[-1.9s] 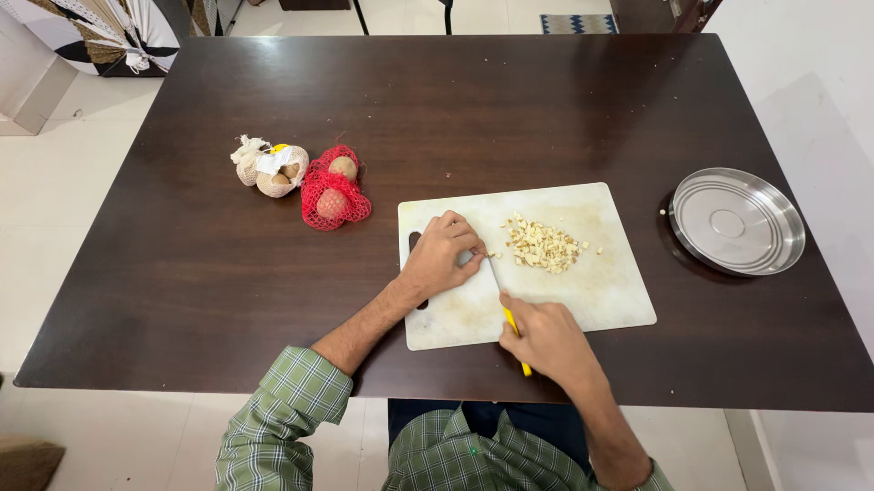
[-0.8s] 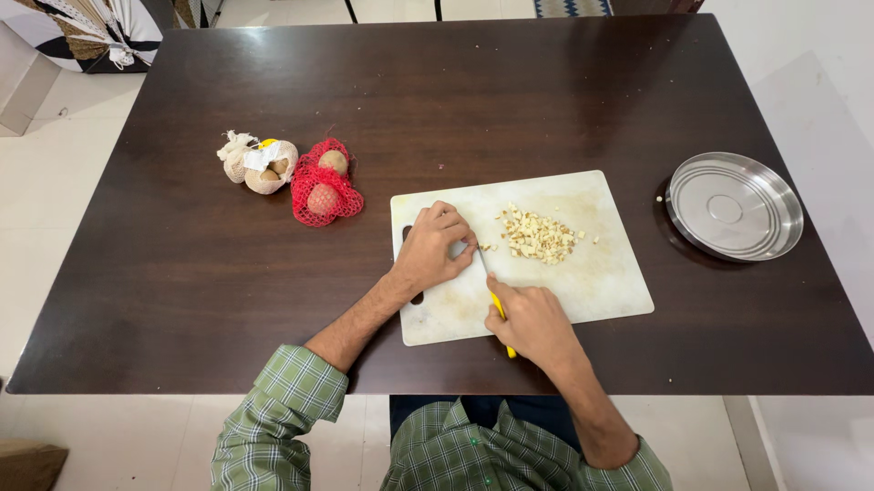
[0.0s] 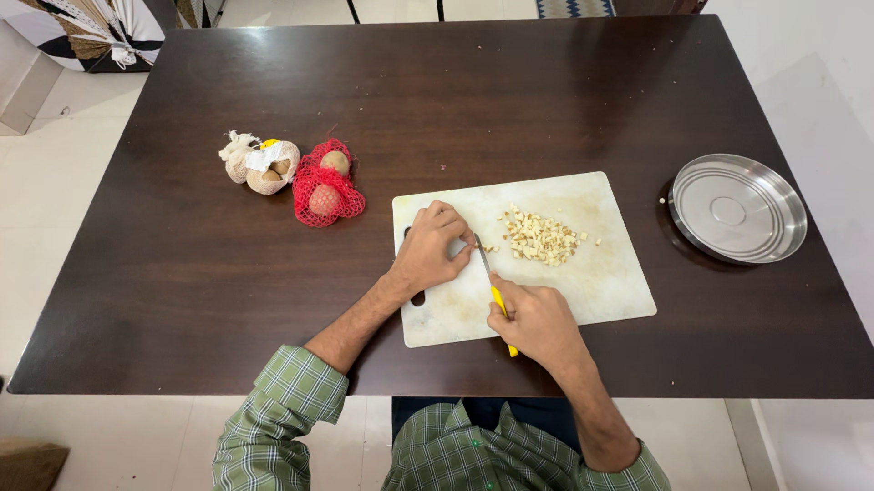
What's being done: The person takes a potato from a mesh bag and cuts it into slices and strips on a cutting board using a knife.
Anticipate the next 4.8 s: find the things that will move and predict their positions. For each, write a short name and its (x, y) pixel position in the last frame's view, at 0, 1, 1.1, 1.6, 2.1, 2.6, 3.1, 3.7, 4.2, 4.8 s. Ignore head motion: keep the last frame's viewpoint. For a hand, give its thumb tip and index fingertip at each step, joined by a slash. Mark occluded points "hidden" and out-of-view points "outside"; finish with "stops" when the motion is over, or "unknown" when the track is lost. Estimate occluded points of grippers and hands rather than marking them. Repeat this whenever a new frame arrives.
yellow-handled knife: (496, 293) (498, 297) (499, 293) (491, 282) (562, 265) (539, 266) (570, 255) (586, 261) (625, 257) (506, 252)
left hand: (467, 251)/(467, 245) (463, 241)/(462, 236) (462, 242)/(462, 235) (447, 232)/(459, 215) (451, 229)/(460, 216) stops
right hand: (492, 307)/(492, 274) (496, 311)/(495, 279) (498, 307)/(497, 276) (489, 292)/(487, 265) (560, 280)/(565, 248) (543, 280)/(539, 257) (570, 268)/(575, 237) (593, 264)/(592, 253) (634, 259)/(630, 251) (503, 265)/(507, 242)

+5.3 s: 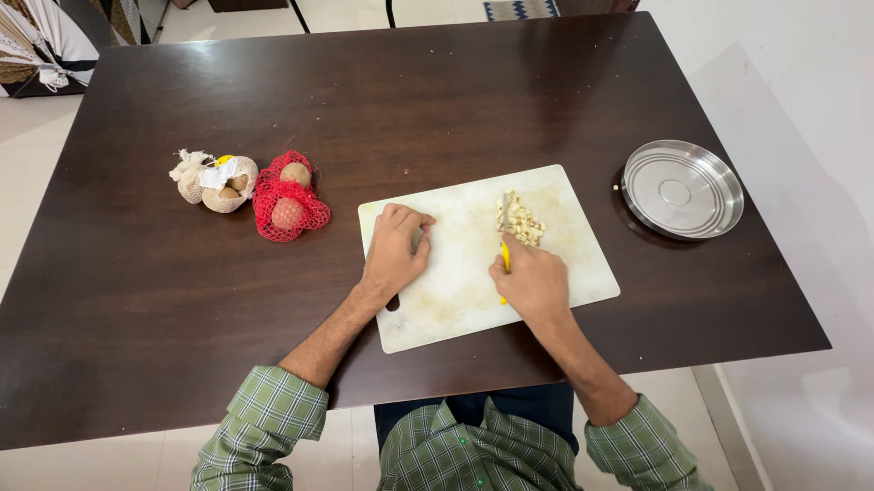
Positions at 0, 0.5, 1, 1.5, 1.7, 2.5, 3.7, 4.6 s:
yellow-handled knife: (505, 251) (505, 277) (543, 247) (548, 241) (543, 249) (495, 210) stops
pile of diced potato: (520, 221) (517, 225) (515, 225) (504, 238) stops
left hand: (426, 238)/(432, 226) (425, 237)/(431, 224) (424, 237)/(430, 225) (516, 245)/(512, 209) (525, 235)/(520, 193) (319, 186)/(301, 169) (230, 183)/(218, 180) (212, 181)/(216, 178)
right hand: (499, 257)/(505, 233) (509, 294)/(507, 271) (543, 264)/(548, 237) (566, 241)/(543, 234) (566, 251)/(541, 244) (500, 209)/(494, 202) (504, 213)/(500, 202) (500, 216)/(496, 206)

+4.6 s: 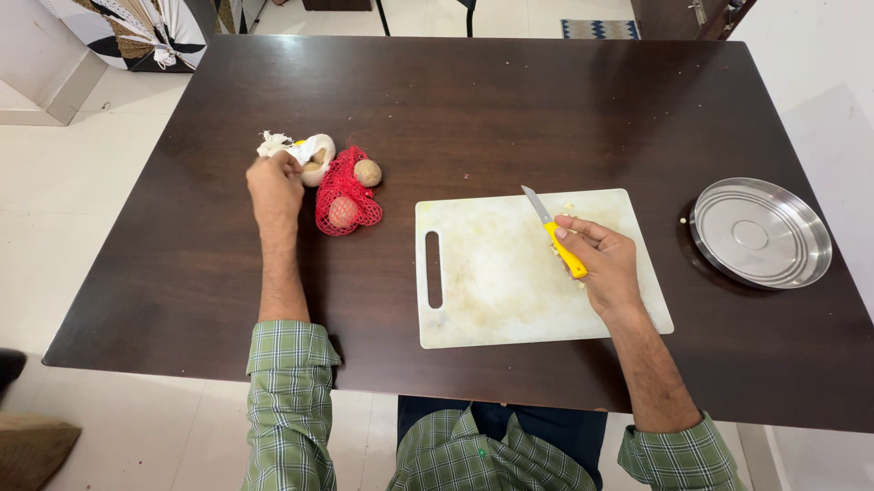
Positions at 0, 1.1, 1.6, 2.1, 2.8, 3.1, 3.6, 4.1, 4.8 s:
brown potato: hidden (318, 171) (325, 170) (320, 167) (306, 162) (302, 163) (296, 154) (250, 148) (482, 222)
left hand: (287, 164)/(291, 162) (312, 179)/(307, 157) (333, 168)/(313, 156) (331, 174)/(311, 156) (317, 167)/(299, 148) (298, 162)/(295, 145) (294, 146)/(298, 153) (257, 132)/(247, 146) (491, 231)/(490, 202)

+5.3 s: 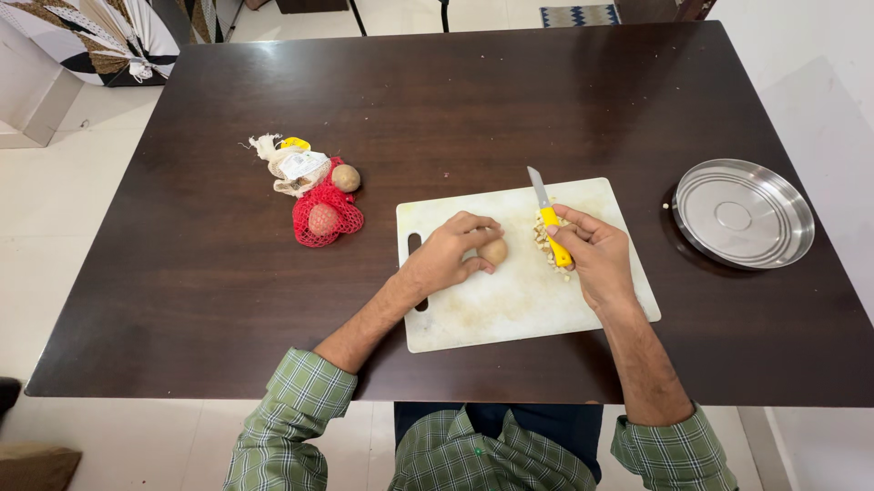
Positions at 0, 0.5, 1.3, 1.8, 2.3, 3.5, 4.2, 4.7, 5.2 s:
yellow-handled knife: (549, 218) (538, 237) (521, 273) (516, 267) (506, 245) (513, 300) (596, 289) (617, 283) (612, 282)
brown potato: (493, 250) (506, 248) (503, 244) (500, 245) (496, 245) (506, 244) (532, 242) (532, 242) (501, 238)
potato half: hidden hidden hidden hidden hidden hidden (457, 216) (448, 215) (439, 214)
left hand: (491, 272)/(500, 231) (492, 264)/(504, 225) (498, 263)/(495, 231) (500, 263)/(496, 233) (497, 263)/(494, 233) (498, 253)/(491, 233) (450, 224)/(449, 188) (493, 244)/(488, 198) (503, 255)/(504, 215)
right hand: (551, 230)/(553, 209) (568, 261)/(560, 243) (519, 297)/(524, 256) (518, 302)/(522, 260) (525, 273)/(526, 276) (521, 356)/(521, 297) (587, 316)/(600, 274) (604, 305)/(626, 267) (600, 306)/(622, 269)

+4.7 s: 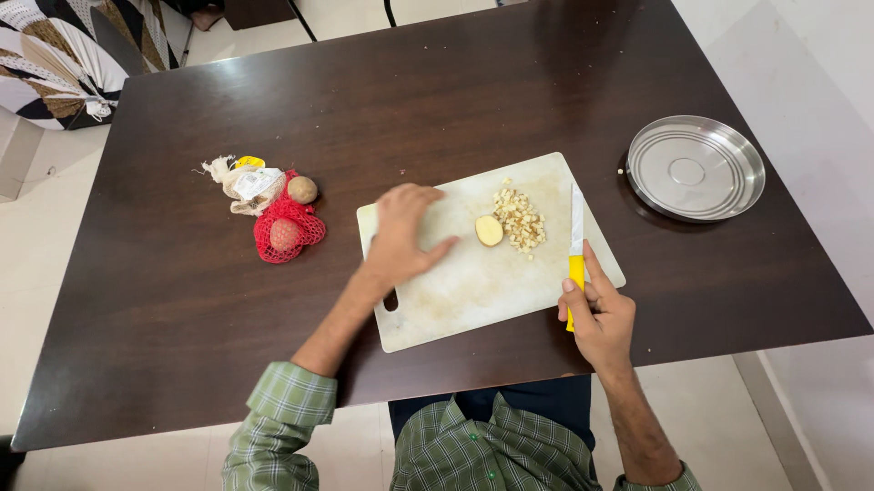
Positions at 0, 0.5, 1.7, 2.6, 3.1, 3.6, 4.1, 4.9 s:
yellow-handled knife: (576, 259) (571, 260) (513, 266) (511, 255) (496, 261) (484, 248) (507, 303) (485, 265)
brown potato: (489, 230) (457, 231) (470, 244) (478, 242) (471, 242) stops
left hand: (451, 238)/(439, 193) (462, 247)/(457, 208) (453, 251)/(460, 233) (493, 213)/(500, 194) (471, 257)/(471, 225) (471, 257)/(470, 226) (472, 257)/(471, 228) (470, 259)/(466, 232)
right hand: (567, 284)/(583, 242) (563, 285)/(579, 245) (510, 290)/(515, 249) (541, 272)/(557, 233) (496, 281)/(495, 247) (486, 267)/(483, 233) (515, 345)/(509, 299) (488, 289)/(486, 254)

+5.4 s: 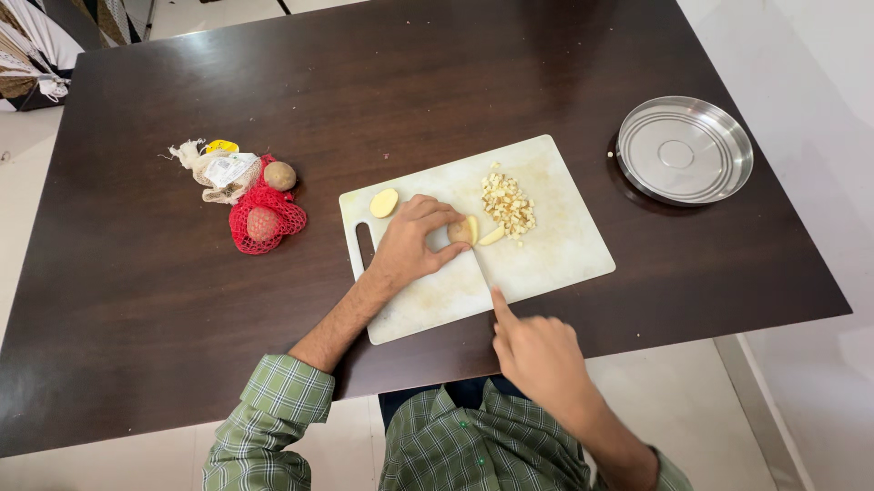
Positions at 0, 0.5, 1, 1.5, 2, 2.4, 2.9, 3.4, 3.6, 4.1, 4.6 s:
yellow-handled knife: (492, 291) (490, 261) (474, 240) (498, 313) (486, 264) (477, 255) (484, 282) (486, 271) (480, 267) (468, 245) (488, 311)
right hand: (497, 332)/(493, 288) (491, 285)/(493, 249) (477, 267)/(475, 229) (508, 356)/(501, 307) (487, 290)/(489, 252) (478, 281)/(478, 243) (491, 324)/(492, 280) (489, 300)/(491, 261) (482, 292)/(481, 252) (468, 266)/(470, 231) (496, 351)/(490, 306)

